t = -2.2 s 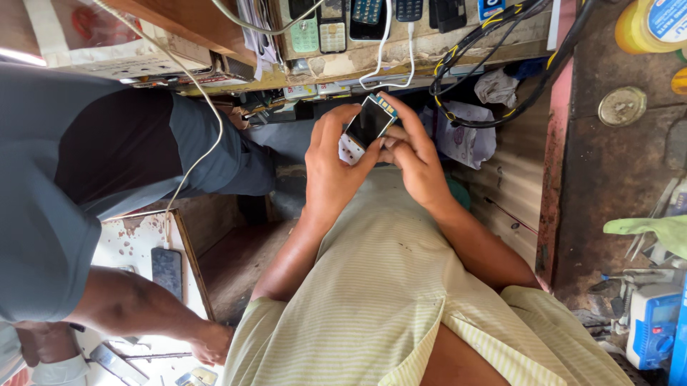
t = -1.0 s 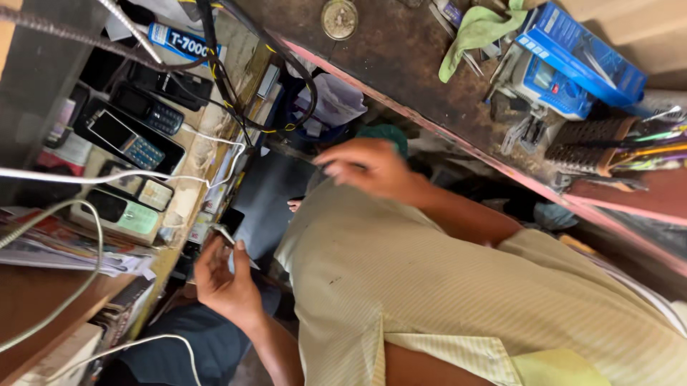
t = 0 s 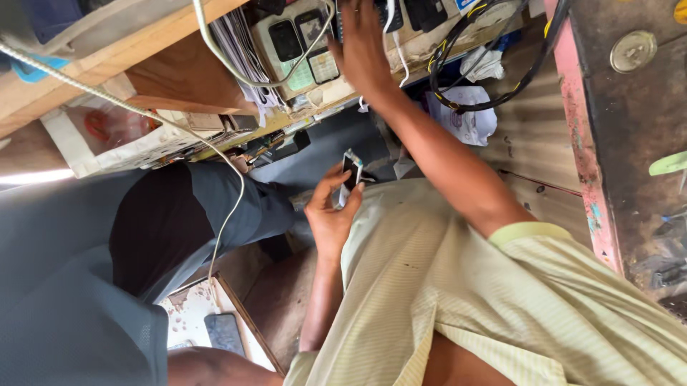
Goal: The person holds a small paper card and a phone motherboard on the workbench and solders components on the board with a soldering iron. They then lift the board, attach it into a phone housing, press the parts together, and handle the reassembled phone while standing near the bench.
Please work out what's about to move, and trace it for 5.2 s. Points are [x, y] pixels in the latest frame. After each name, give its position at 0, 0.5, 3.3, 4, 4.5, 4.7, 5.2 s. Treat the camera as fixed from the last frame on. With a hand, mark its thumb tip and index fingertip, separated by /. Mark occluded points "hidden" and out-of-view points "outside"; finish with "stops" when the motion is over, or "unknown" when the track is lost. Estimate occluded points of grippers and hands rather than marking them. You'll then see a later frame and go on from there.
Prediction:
phone motherboard with screen: [350, 177] [310, 185] [322, 156] [373, 170] [335, 185] [335, 186] [329, 182]
orange and black hand tool: hidden hidden [409, 72] [400, 130] [430, 27] hidden hidden
left hand: [359, 187]/[348, 174] [322, 192]/[308, 181] [300, 156]/[313, 129] [350, 162]/[365, 149] [319, 183]/[328, 171] [317, 186]/[325, 178] [312, 183]/[319, 174]
right hand: [331, 52]/[336, 12] outside [418, 84]/[416, 73] [367, 139]/[373, 126] [432, 29]/[437, 20] unknown

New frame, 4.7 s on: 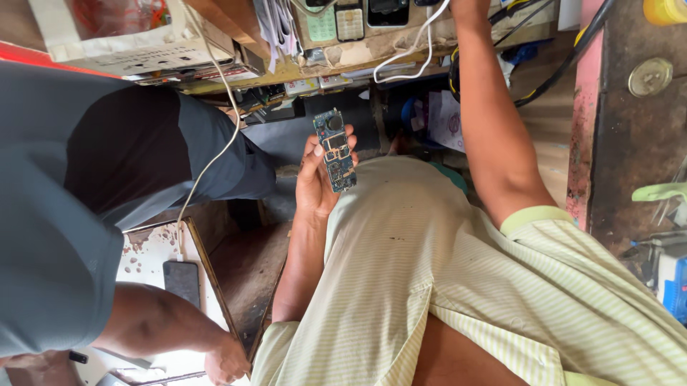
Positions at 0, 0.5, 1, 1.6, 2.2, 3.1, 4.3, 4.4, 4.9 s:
phone motherboard with screen: [335, 150] [330, 144] [317, 117] [319, 81] [335, 71] [342, 79] [337, 89] [338, 85] [340, 84]
white charging cable: [416, 43] [422, 32] [400, 59] [394, 48] [474, 44] [478, 43] [458, 51] [454, 47] [473, 46]
left hand: [318, 145]/[327, 140] [313, 141]/[321, 134] [290, 118]/[308, 90] [290, 84]/[305, 49] [305, 72]/[317, 33] [322, 88]/[317, 71] [315, 95]/[317, 75] [311, 92]/[316, 62] [311, 89]/[316, 49]

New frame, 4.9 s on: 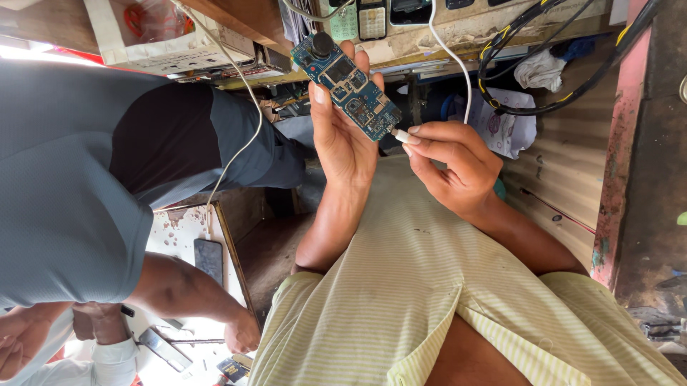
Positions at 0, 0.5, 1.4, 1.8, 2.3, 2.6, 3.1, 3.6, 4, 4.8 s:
phone motherboard with screen: [347, 86] [342, 90] [341, 84] [354, 79] [355, 70] [356, 71] [341, 75] [334, 80] [332, 82] [336, 86]
white charging cable: [453, 56] [432, 67] [428, 68] [467, 54] [442, 62] [459, 58] [438, 60] [458, 53] [436, 56] [448, 59]
left hand: [316, 90]/[326, 52] [322, 97]/[323, 83] [311, 87]/[326, 49] [319, 77]/[342, 43] [321, 68]/[349, 34] [321, 67]/[347, 32] [307, 83]/[316, 41] [306, 94]/[304, 58] stops
right hand: [408, 144]/[416, 140] [408, 145]/[416, 141] [414, 151]/[422, 141] [407, 140]/[413, 125] [403, 137]/[411, 125] [400, 137]/[408, 126] [404, 134]/[415, 124] [404, 135]/[414, 126] stops

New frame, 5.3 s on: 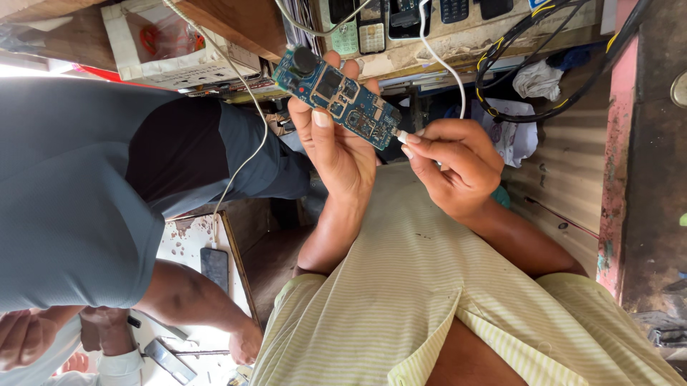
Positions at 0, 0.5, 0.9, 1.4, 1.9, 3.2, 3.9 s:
phone motherboard with screen: [338, 98] [342, 94] [395, 84] [404, 84] [410, 87] [425, 96] [428, 97]
white charging cable: [443, 64] [422, 65] [425, 61] [413, 21] [402, 23] [397, 35] [398, 32]
left hand: [322, 115]/[317, 96] [333, 105]/[322, 94] [406, 97]/[385, 75] [420, 95]/[403, 73] [425, 105]/[414, 80] [435, 116]/[431, 89] [438, 115]/[433, 89]
right hand: [407, 144]/[416, 137] [407, 142]/[416, 133] [448, 132]/[453, 116] [482, 146]/[479, 138] [505, 269]/[501, 263] [488, 278]/[479, 259] [488, 280]/[480, 254]

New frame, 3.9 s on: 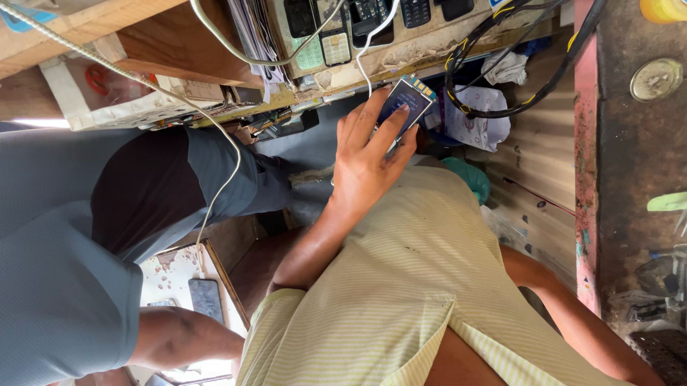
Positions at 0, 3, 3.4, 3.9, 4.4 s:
phone motherboard with screen: [399, 116] [350, 127] [325, 101] [331, 101] [320, 105]
white charging cable: [362, 54] [368, 53] [405, 70] [388, 74] [385, 72]
left hand: [411, 132]/[404, 109] [359, 122]/[342, 104] [319, 107]/[304, 92] [322, 108]/[312, 94] [307, 116]/[302, 99]

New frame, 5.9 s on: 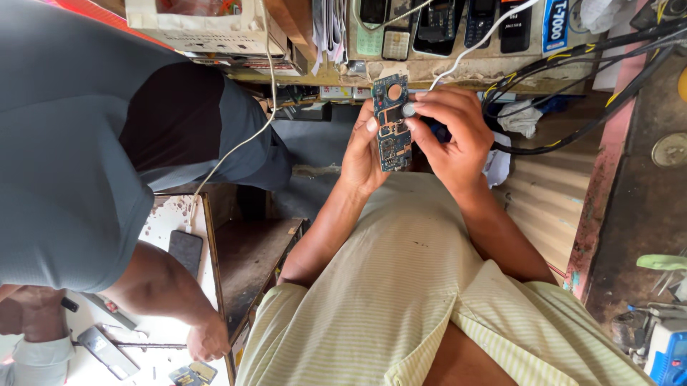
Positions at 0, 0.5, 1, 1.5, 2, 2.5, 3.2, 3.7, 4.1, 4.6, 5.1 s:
phone motherboard with screen: [392, 121] [404, 128] [408, 131] [416, 137] [377, 136] [363, 139] [402, 123] [420, 129] [439, 135] [444, 137] [450, 126]
black phone housing: [438, 21] [438, 21] [438, 21] [438, 21] [438, 21] [437, 18] [453, 139] [437, 125] [454, 136] [461, 142] [467, 132]
left hand: [372, 116]/[386, 103] [398, 133]/[396, 116] [404, 138]/[401, 121] [413, 149]/[410, 127] [373, 137]/[373, 124] [353, 138]/[354, 126] [391, 122]/[397, 110] [417, 123]/[423, 109] [436, 147]/[436, 123] [445, 160]/[446, 134] [449, 147]/[450, 123]
right hand: [405, 116]/[420, 102] [413, 115]/[424, 100] [419, 117]/[431, 96] [424, 122]/[438, 107] [486, 97]/[492, 91] [424, 43]/[425, 24] [439, 180]/[447, 170] [423, 175]/[426, 162] [459, 159]/[481, 112] [471, 147]/[477, 105] [481, 134]/[470, 94]

